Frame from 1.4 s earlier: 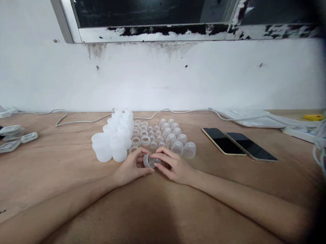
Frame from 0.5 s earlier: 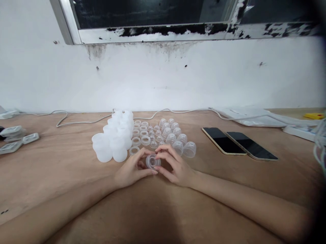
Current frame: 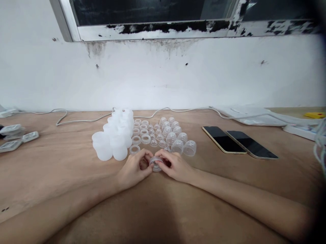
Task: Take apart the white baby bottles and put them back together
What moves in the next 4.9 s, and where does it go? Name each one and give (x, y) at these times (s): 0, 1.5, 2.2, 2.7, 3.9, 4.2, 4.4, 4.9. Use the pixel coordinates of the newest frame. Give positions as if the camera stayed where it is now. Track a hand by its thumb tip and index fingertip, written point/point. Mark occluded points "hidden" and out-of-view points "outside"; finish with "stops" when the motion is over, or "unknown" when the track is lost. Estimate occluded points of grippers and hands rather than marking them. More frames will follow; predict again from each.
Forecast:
translucent screw ring: (155, 163) (156, 161) (152, 156) (156, 163) (157, 164) (157, 167) (156, 166) (155, 164)
left hand: (153, 165)/(155, 159) (153, 163)/(152, 162) (154, 162)/(148, 159) (155, 161)/(150, 164) (153, 162)/(149, 164) (154, 166)/(149, 167) (153, 164)/(148, 166) (152, 162)/(147, 164)
right hand: (157, 162)/(155, 161) (156, 165)/(157, 164) (157, 157)/(153, 152) (159, 161)/(153, 158) (158, 161)/(149, 155) (158, 163)/(151, 161) (158, 162)/(151, 161) (158, 161)/(150, 158)

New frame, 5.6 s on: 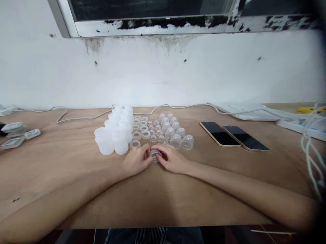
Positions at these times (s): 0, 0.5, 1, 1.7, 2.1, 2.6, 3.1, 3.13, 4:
translucent screw ring: (155, 155) (155, 154) (156, 154) (161, 139) (160, 142) (162, 141) (165, 137) (165, 138) (164, 150)
clear silicone nipple: (155, 157) (155, 157) (156, 158) (161, 137) (160, 141) (163, 139) (167, 133) (167, 134) (170, 148)
white baby bottle body: (120, 142) (120, 142) (120, 142) (120, 142) (120, 142) (151, 156) (146, 149) (147, 149) (146, 154)
left hand: (151, 156)/(148, 157) (154, 158)/(149, 158) (154, 158)/(151, 157) (121, 140)/(114, 125) (121, 142)/(114, 132) (156, 166)/(154, 148) (146, 164)/(145, 150) (146, 164)/(145, 151) (145, 163)/(147, 147)
right hand: (158, 154)/(149, 150) (157, 158)/(151, 153) (159, 156)/(151, 152) (164, 140)/(158, 133) (163, 143)/(156, 138) (164, 144)/(161, 138) (169, 140)/(166, 130) (167, 141)/(165, 130) (159, 154)/(159, 144)

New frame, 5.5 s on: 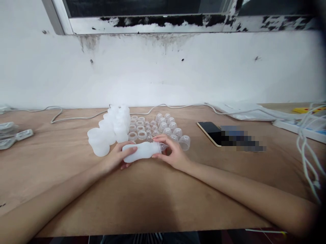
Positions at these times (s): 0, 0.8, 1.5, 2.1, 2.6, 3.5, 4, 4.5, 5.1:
translucent screw ring: (157, 148) (157, 148) (158, 151) (159, 150) (157, 148) (161, 144) (149, 135) (148, 134) (152, 141)
clear silicone nipple: (164, 147) (164, 146) (164, 150) (165, 149) (163, 147) (166, 143) (155, 131) (153, 131) (158, 138)
white baby bottle body: (139, 152) (138, 150) (140, 152) (140, 152) (139, 151) (143, 150) (135, 143) (134, 143) (136, 148)
clear dome cap: (185, 142) (185, 142) (185, 142) (185, 142) (185, 142) (186, 138) (187, 136) (162, 135) (161, 138)
left hand: (136, 147)/(140, 149) (136, 157)/(138, 144) (139, 160)/(141, 145) (139, 161)/(140, 145) (138, 160)/(140, 143) (142, 158)/(141, 142) (136, 148)/(134, 140) (137, 147)/(134, 141) (139, 153)/(137, 144)
right hand: (153, 156)/(154, 142) (158, 146)/(156, 143) (160, 147)/(158, 146) (162, 148)/(157, 144) (155, 155)/(156, 145) (170, 140)/(164, 132) (183, 136)/(180, 131) (167, 135)/(164, 130) (164, 139)/(161, 131)

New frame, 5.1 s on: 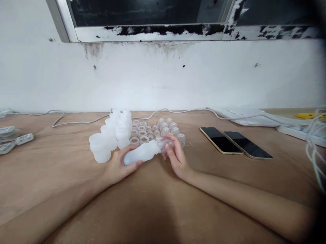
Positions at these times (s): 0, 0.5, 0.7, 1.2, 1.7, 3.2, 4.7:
translucent screw ring: (154, 147) (157, 154) (158, 155) (159, 156) (196, 97) (187, 112) (187, 112)
clear silicone nipple: (160, 144) (162, 153) (164, 154) (166, 154) (208, 92) (188, 107) (188, 107)
white baby bottle body: (139, 155) (139, 162) (140, 164) (140, 166) (169, 109) (184, 120) (184, 120)
clear dome cap: (164, 144) (165, 152) (166, 153) (167, 154) (212, 91) (188, 107) (188, 107)
translucent screw ring: hidden (133, 151) (133, 151) (133, 151) (133, 151) (133, 151) (143, 160)
left hand: (141, 160)/(139, 151) (142, 166)/(141, 159) (141, 161)/(144, 164) (141, 160)/(146, 166) (141, 167)/(136, 145) (146, 189)/(156, 169) (141, 173)/(149, 171)
right hand: (167, 146)/(164, 138) (160, 160)/(160, 145) (160, 163)/(160, 147) (161, 165)/(162, 149) (189, 106)/(199, 79) (155, 155)/(148, 135) (163, 159)/(157, 155)

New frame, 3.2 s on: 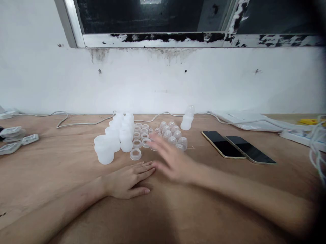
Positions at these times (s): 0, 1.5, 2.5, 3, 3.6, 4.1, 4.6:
translucent screw ring: (135, 155) (147, 163) (151, 154) stops
clear silicone nipple: hidden (164, 155) (164, 157) (163, 157) (163, 160) (153, 155) (152, 155)
left hand: (149, 192)/(159, 172) (144, 176)/(152, 174) (151, 161)/(151, 148) (152, 164)/(153, 148) (152, 164)/(154, 150) (154, 163)/(153, 149) (149, 157)/(149, 151)
right hand: (159, 158)/(152, 138) (166, 162)/(160, 158) (163, 161)/(159, 152) (163, 160)/(159, 154) (164, 158)/(157, 148) (154, 151)/(151, 145) (153, 153)/(148, 149)

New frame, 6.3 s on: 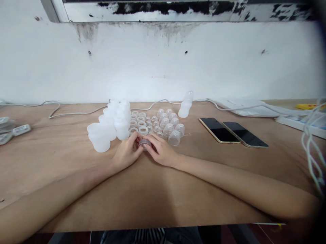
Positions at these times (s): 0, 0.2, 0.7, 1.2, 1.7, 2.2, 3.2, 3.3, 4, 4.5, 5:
translucent screw ring: (145, 142) (146, 146) (147, 143) (146, 146) (146, 148) (146, 146) (146, 143) (146, 144) (155, 137) (156, 137) (162, 131)
clear silicone nipple: (145, 144) (146, 146) (147, 145) (146, 144) (146, 144) (146, 143) (147, 142) (147, 142) (155, 135) (156, 135) (165, 128)
white baby bottle body: (99, 138) (99, 138) (99, 138) (99, 138) (99, 138) (99, 138) (99, 138) (99, 138) (126, 134) (137, 137) (141, 140)
left hand: (142, 145)/(143, 142) (144, 144)/(144, 143) (143, 146)/(144, 143) (140, 149)/(142, 145) (142, 150)/(143, 146) (141, 149)/(143, 146) (146, 149)/(143, 138) (137, 148)/(134, 133) (130, 144)/(125, 135) (141, 144)/(137, 136) (142, 148)/(142, 131)
right hand: (147, 145)/(141, 142) (149, 143)/(141, 141) (149, 146)/(143, 141) (150, 148)/(142, 141) (150, 150)/(143, 142) (149, 149)/(142, 143) (150, 141)/(142, 137) (150, 142)/(141, 137) (157, 135)/(154, 130) (157, 134)/(156, 130) (163, 135)/(164, 129)

